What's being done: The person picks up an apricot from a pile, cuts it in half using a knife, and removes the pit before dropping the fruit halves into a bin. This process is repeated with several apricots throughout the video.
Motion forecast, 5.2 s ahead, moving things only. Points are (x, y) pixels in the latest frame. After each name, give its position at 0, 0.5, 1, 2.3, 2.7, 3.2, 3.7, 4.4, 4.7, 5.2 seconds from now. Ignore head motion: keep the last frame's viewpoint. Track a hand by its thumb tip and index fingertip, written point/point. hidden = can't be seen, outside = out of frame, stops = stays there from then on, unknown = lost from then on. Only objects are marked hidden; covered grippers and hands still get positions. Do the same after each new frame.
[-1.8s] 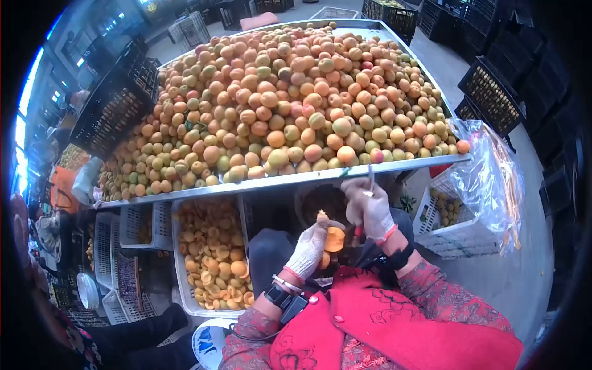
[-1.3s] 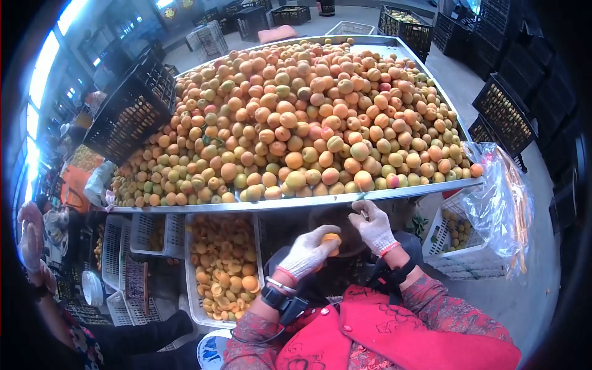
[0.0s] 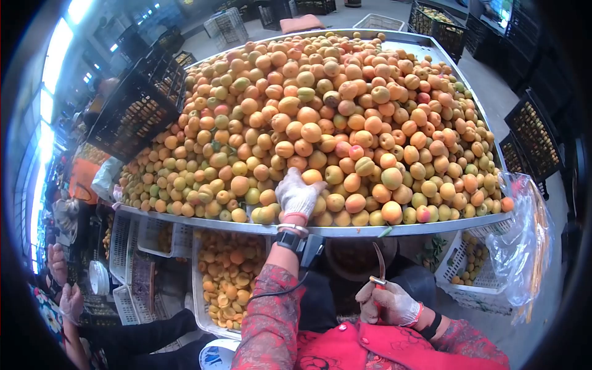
curved knife with red handle: (381, 277) (391, 240) (370, 301) (342, 348) (348, 319) (349, 311) (350, 318) (353, 325) (356, 321) (362, 320)
orange apricot: hidden (336, 246) (340, 325) (320, 325) (322, 319) (328, 312) (334, 319) (341, 320) (341, 315) (348, 325)
left hand: (323, 184)/(300, 177) (344, 266)/(331, 228) (341, 339)/(345, 298) (304, 327)/(325, 304) (300, 323)/(322, 298) (313, 320)/(326, 287) (322, 327)/(334, 294) (314, 322)/(347, 296) (312, 310)/(347, 295) (334, 337)/(357, 303)
right hand: (373, 291)/(362, 298) (386, 256)/(375, 258) (362, 321)/(355, 316) (359, 353)/outside (346, 334)/(354, 332) (342, 327)/(350, 326) (340, 331)/(349, 327) (344, 333)/(353, 323) (348, 330)/(358, 324) (353, 330)/(364, 323)

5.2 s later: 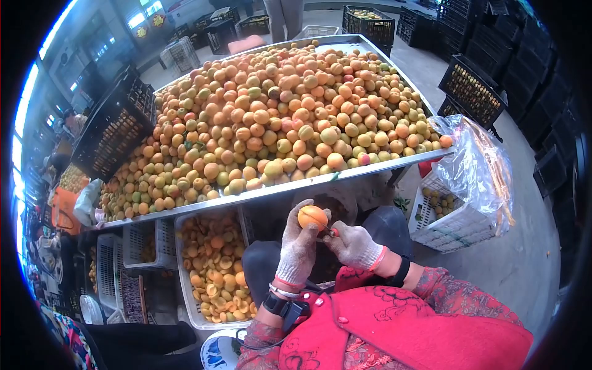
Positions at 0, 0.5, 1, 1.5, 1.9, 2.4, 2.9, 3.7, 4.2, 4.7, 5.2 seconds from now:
curved knife with red handle: (328, 230) (329, 228) (329, 228) (324, 230) (327, 229) (330, 229) hidden hidden (333, 208) (310, 249) (335, 190)
orange apricot: (312, 218) (311, 215) (309, 214) (308, 218) (306, 218) (308, 215) (305, 229) (316, 220) (290, 224) (289, 233) (302, 245)
left hand: (300, 221)/(315, 205) (287, 212)/(317, 203) (292, 212)/(309, 197) (296, 212)/(312, 203) (313, 221)/(308, 202) (314, 221)/(305, 201) (311, 236)/(306, 217) (320, 228)/(312, 211) (287, 228)/(286, 208) (273, 229)/(283, 216) (305, 246)/(302, 224)
right hand: (324, 241)/(332, 235) (324, 239)/(327, 225) (323, 238)/(330, 230) (323, 243)/(322, 247) (323, 240)/(332, 233) (323, 234)/(325, 203) (313, 246)/(303, 220) (309, 237)/(305, 215) (318, 228)/(316, 201) (308, 253)/(292, 225) (315, 185)/(309, 175)

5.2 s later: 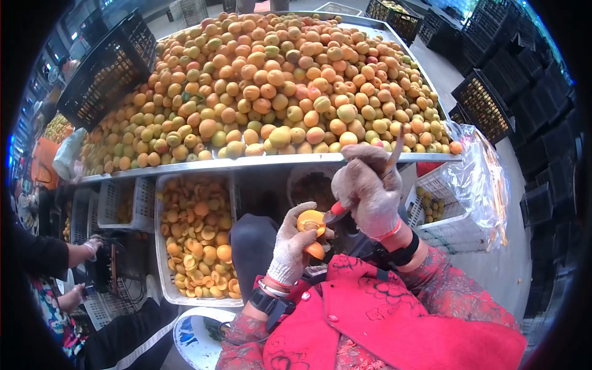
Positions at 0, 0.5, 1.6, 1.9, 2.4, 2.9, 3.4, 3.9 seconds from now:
curved knife with red handle: (377, 176) (384, 182) (395, 163) (339, 177) (351, 191) (355, 176) (345, 177) (332, 192)
orange apricot: (312, 229) (327, 233) (335, 216) (333, 221) (230, 213) hidden hidden hidden
left hand: (317, 232)/(313, 205) (333, 235)/(327, 211) (337, 211)/(338, 197) (334, 205)/(335, 186) (225, 199)/(217, 189) (224, 146)/(219, 134) (263, 123)/(263, 110) (213, 134)/(212, 115)
right hand: (354, 165)/(349, 151) (345, 194)/(346, 174) (379, 153)/(377, 158) (334, 193)/(339, 185) (339, 205)/(341, 210) (348, 191)/(350, 200) (338, 192)/(340, 198) (330, 199)/(326, 211)

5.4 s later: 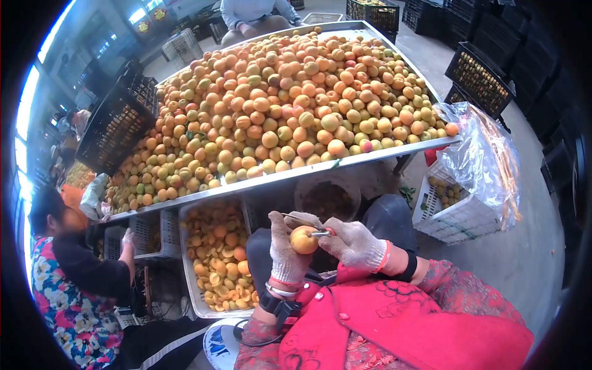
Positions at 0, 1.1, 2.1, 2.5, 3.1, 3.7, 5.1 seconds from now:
curved knife with red handle: (317, 228) (316, 238) (332, 199) (326, 225) (321, 231) (321, 228) (319, 222)
yellow-orange apricot: (303, 240) (309, 248) (304, 210) (302, 213) (299, 216) (302, 213) (307, 208)
left hand: (264, 215)/(307, 221) (284, 213)/(315, 233) (285, 213)/(306, 193) (305, 222)/(305, 194) (285, 219)/(305, 197) (280, 207)/(316, 201) (296, 207)/(309, 195)
right hand: (321, 243)/(325, 240) (321, 254)/(328, 252) (334, 215)/(337, 226) (327, 242)/(336, 237) (316, 244)/(324, 240) (314, 235)/(320, 231) (315, 230)/(318, 231)

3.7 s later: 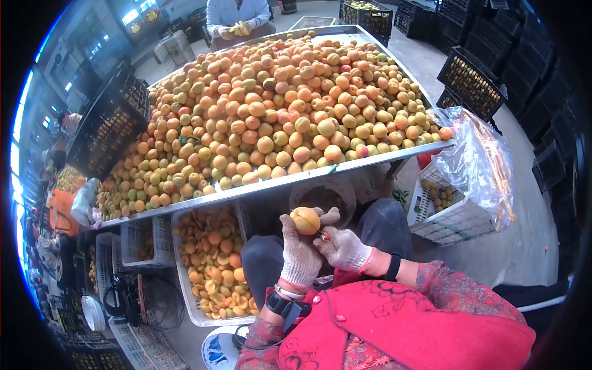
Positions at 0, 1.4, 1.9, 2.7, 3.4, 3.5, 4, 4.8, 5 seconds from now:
curved knife with red handle: (322, 235) (319, 229) (314, 225) (316, 230) (321, 232) (322, 233) (316, 214) (317, 243) (316, 250)
yellow-orange apricot: (304, 221) (308, 215) (307, 212) (307, 221) (311, 220) (312, 221) (312, 219) (296, 229) (294, 236)
left hand: (281, 215)/(318, 208) (297, 214)/(309, 201) (299, 212)/(315, 207) (302, 215)/(309, 206) (310, 224)/(311, 203) (314, 227)/(310, 206) (309, 229)/(311, 211) (272, 225)/(289, 212) (276, 224)/(294, 215)
right hand: (315, 242)/(321, 238) (316, 237)/(318, 238) (309, 232)/(309, 234) (311, 239)/(312, 234) (317, 237)/(320, 210) (320, 237)/(320, 207) (314, 234)/(309, 204) (310, 249)/(300, 216) (316, 252)/(295, 220)

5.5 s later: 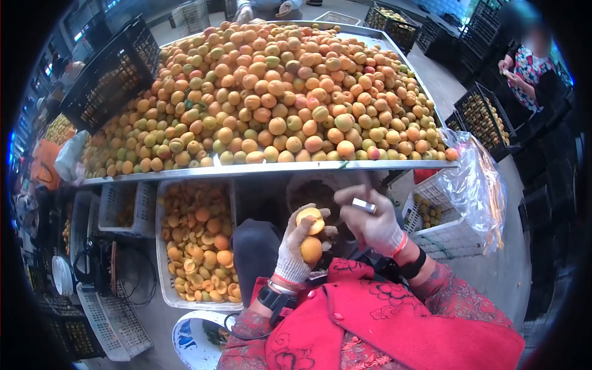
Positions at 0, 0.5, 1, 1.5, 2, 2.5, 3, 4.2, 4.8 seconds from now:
curved knife with red handle: (365, 199) (383, 189) (383, 180) (382, 185) (362, 191) (386, 149) (385, 187) (377, 185) (352, 205)
yellow-orange apricot: (310, 232) (324, 237) (334, 239) (336, 233) (339, 220) (301, 196) hidden hidden hidden
orange apricot: (345, 148) (345, 148) (345, 148) (345, 148) (345, 148) (345, 148) (345, 148) (346, 206) (333, 228)
left hand: (306, 218)/(311, 206) (328, 239)/(330, 214) (341, 241)/(342, 219) (342, 238)/(347, 225) (336, 219)/(339, 202) (306, 192)/(306, 183) (309, 166)/(299, 155) (339, 194)/(351, 191) (345, 238)/(339, 216)
right hand: (344, 210)/(340, 196) (344, 195)/(348, 178) (364, 170)/(366, 176) (361, 172)/(361, 177) (357, 170)/(361, 183) (371, 138)/(371, 141) (374, 203)/(365, 203) (362, 203)/(357, 193) (341, 232)/(338, 214)

